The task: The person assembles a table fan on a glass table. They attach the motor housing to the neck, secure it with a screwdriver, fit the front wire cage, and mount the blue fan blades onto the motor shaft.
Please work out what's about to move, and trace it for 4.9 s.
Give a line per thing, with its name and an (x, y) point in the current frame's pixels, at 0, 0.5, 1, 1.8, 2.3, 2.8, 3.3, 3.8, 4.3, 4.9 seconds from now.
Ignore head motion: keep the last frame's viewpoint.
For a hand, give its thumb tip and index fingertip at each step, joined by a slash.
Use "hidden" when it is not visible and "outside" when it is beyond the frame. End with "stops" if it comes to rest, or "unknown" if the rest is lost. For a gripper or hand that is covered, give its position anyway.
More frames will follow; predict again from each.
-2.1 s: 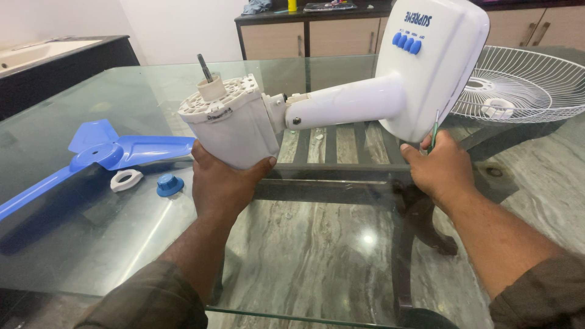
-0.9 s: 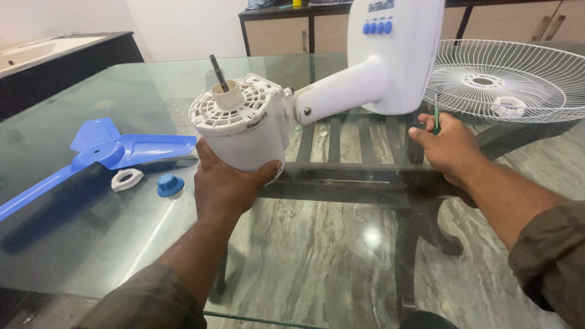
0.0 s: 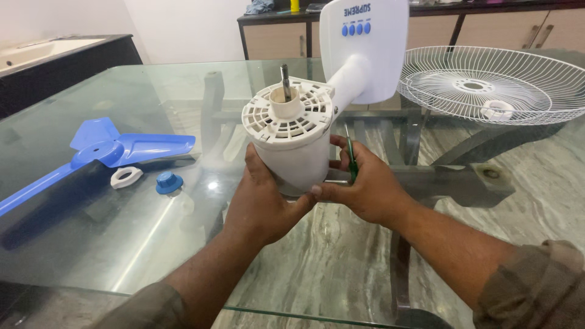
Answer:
white table fan body with motor, neck and base: (306, 114) (325, 118) (316, 116) (324, 118) (304, 121) (306, 121) (305, 113) (309, 114) (307, 116) (306, 119)
green screwdriver: (351, 154) (362, 156) (363, 152) (364, 161) (354, 157) (359, 159) (354, 155) (359, 154) (402, 136) (490, 124)
left hand: (315, 191)/(248, 137) (300, 173)/(274, 144) (299, 159)/(286, 133) (308, 162)/(295, 136) (322, 175)/(281, 145) (320, 174)/(287, 144) (315, 168)/(280, 142) (318, 175)/(279, 136) (319, 179)/(280, 139) (301, 169)/(274, 134)
right hand: (315, 189)/(330, 141) (317, 189)/(347, 160) (325, 175)/(353, 163) (329, 181)/(356, 174) (330, 173)/(349, 177) (331, 172)/(356, 176) (328, 166)/(346, 170) (331, 163)/(353, 174) (389, 133)/(381, 155) (460, 144)/(499, 109)

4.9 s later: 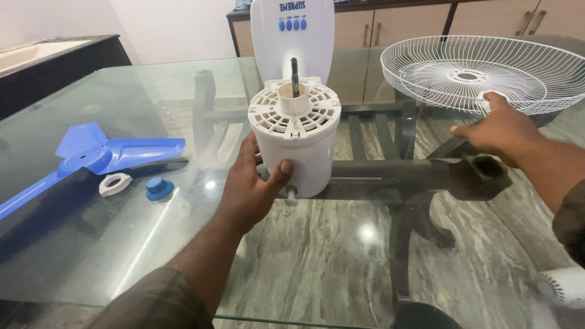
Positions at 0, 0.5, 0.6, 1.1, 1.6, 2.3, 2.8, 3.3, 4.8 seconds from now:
white table fan body with motor, neck and base: (294, 111) (291, 110) (289, 108) (291, 105) (290, 108) (281, 106) stops
green screwdriver: (483, 110) (462, 130) (449, 133) (375, 182) (445, 103) (500, 90) hidden hidden (442, 82)
white wire fan cage: (477, 76) (468, 89) (467, 91) (464, 118) (458, 121) (458, 121) (463, 115) (451, 110) (267, 72)
white plastic lock nut: (489, 100) (489, 100) (489, 100) (489, 100) (489, 100) (509, 107) outside outside (392, 78)
left hand: (292, 163)/(265, 129) (291, 162)/(266, 133) (288, 160)/(265, 132) (290, 156)/(263, 130) (288, 158)/(262, 133) (238, 140)/(221, 131) (392, 141)/(366, 156) (400, 137)/(394, 133) (32, 54)/(74, 47)
right hand: (453, 131)/(491, 93) (436, 146)/(468, 121) (429, 147)/(452, 126) (371, 193)/(395, 142) (420, 135)/(437, 116) (460, 123)/(503, 105) outside outside (466, 21)/(418, 45)

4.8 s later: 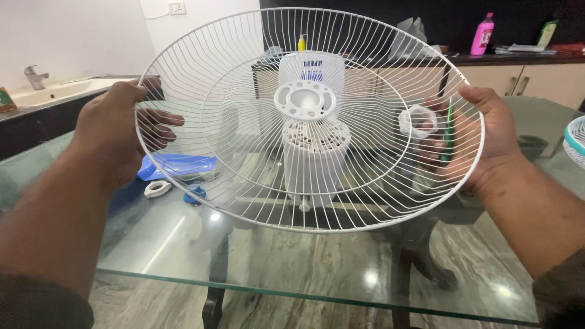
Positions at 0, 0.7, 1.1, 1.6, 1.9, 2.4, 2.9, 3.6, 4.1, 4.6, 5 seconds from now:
green screwdriver: (449, 133) (452, 141) (452, 143) (458, 139) (470, 135) (484, 123) (496, 107) (515, 78) (485, 55) (447, 49) (379, 93)
white wire fan cage: (308, 114) (320, 141) (324, 127) (330, 130) (329, 129) (329, 130) (325, 132) (330, 135) (335, 135) (337, 138) (331, 136)
white plastic lock nut: (418, 122) (422, 144) (427, 142) (431, 144) (441, 138) (472, 119) (460, 111) (468, 106) (456, 61) (428, 65) (348, 102)
left hand: (140, 89)/(163, 86) (177, 128)/(192, 130) (197, 115)/(204, 120) (202, 116)/(213, 121) (198, 114)/(211, 123) (203, 105)/(206, 117) (223, 91)/(208, 69) (319, 145)/(306, 124) (323, 154)/(311, 127) (326, 159)/(310, 131) (324, 159)/(310, 134)
right hand: (467, 88)/(429, 103) (450, 99)/(411, 105) (451, 101)/(427, 115) (455, 102)/(421, 108) (470, 87)/(422, 103) (485, 85)/(471, 103) (465, 92)/(454, 100) (467, 95)/(487, 80) (452, 79)/(466, 67) (417, 85)/(423, 54) (353, 76)/(343, 94)

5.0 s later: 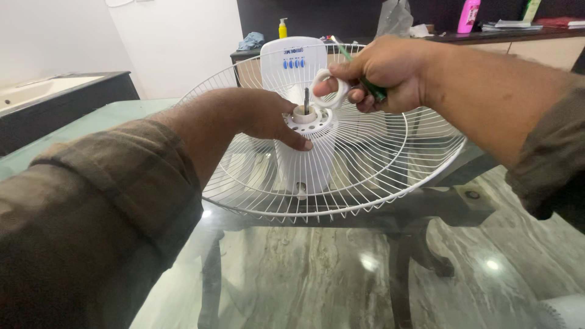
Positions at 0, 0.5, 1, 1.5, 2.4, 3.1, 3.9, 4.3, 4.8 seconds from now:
green screwdriver: (363, 77) (342, 78) (330, 86) (326, 85) (323, 85) (322, 87) (322, 87) (318, 90) (314, 95)
white wire fan cage: (315, 126) (311, 126) (309, 127) stops
white plastic lock nut: (330, 89) (315, 95) (303, 108) stops
left hand: (309, 152)/(293, 126) (309, 148)/(295, 70) (309, 150)/(295, 85) (306, 145)/(285, 92) (306, 144)/(291, 109) (304, 145)/(281, 96) (306, 143)/(278, 95) (307, 144)/(270, 102) (304, 146)/(292, 108)
right hand: (334, 61)/(325, 81) (319, 85)/(325, 96) (310, 106)/(315, 103) (308, 115)/(317, 101) (306, 117)/(313, 100) (305, 120)/(313, 108) (306, 117)/(312, 95) (301, 118)/(314, 102) (296, 115)/(323, 116)

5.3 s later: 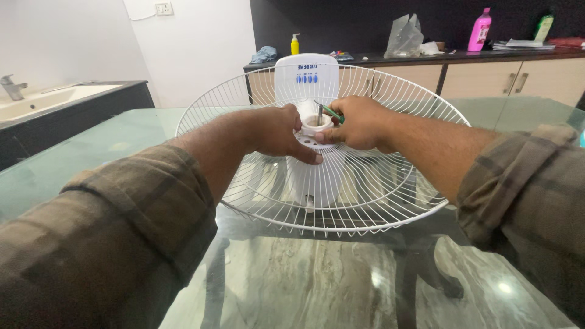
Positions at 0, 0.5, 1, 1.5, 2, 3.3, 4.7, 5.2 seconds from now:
left hand: (318, 164)/(289, 125) (319, 164)/(291, 124) (316, 164)/(287, 127) (318, 161)/(283, 114) (320, 164)/(290, 123) (323, 166)/(301, 121) (320, 162)/(298, 115) (321, 162)/(297, 111)
right hand: (317, 141)/(325, 131) (319, 138)/(319, 126) (318, 135)/(320, 127) (328, 126)/(322, 113) (333, 133)/(325, 118) (329, 134)/(326, 124) (325, 137)/(328, 122) (327, 140)/(334, 131)

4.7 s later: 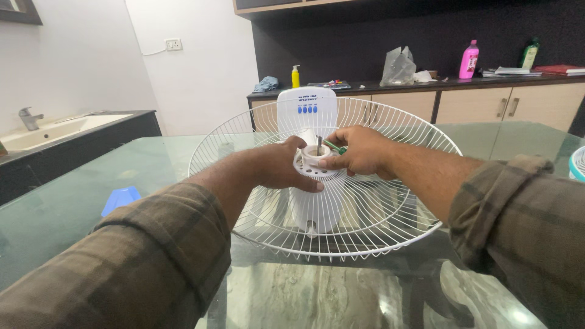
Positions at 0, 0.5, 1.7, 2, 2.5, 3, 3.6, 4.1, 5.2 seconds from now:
green screwdriver: (334, 147) (333, 148) (318, 136) (276, 142) hidden hidden hidden hidden hidden
left hand: (318, 192)/(297, 146) (319, 192)/(296, 142) (296, 110)/(304, 118) (255, 104)/(261, 107) (308, 165)/(303, 145) (305, 165)/(293, 156) (303, 182)/(292, 147) (302, 187)/(292, 148) (303, 185)/(299, 151)
right hand: (322, 167)/(325, 152) (324, 170)/(332, 161) (324, 166)/(327, 125) (322, 176)/(320, 147) (320, 174)/(329, 151) (325, 176)/(332, 157) (327, 178)/(327, 151) (328, 177)/(333, 151) (327, 177)/(326, 149)

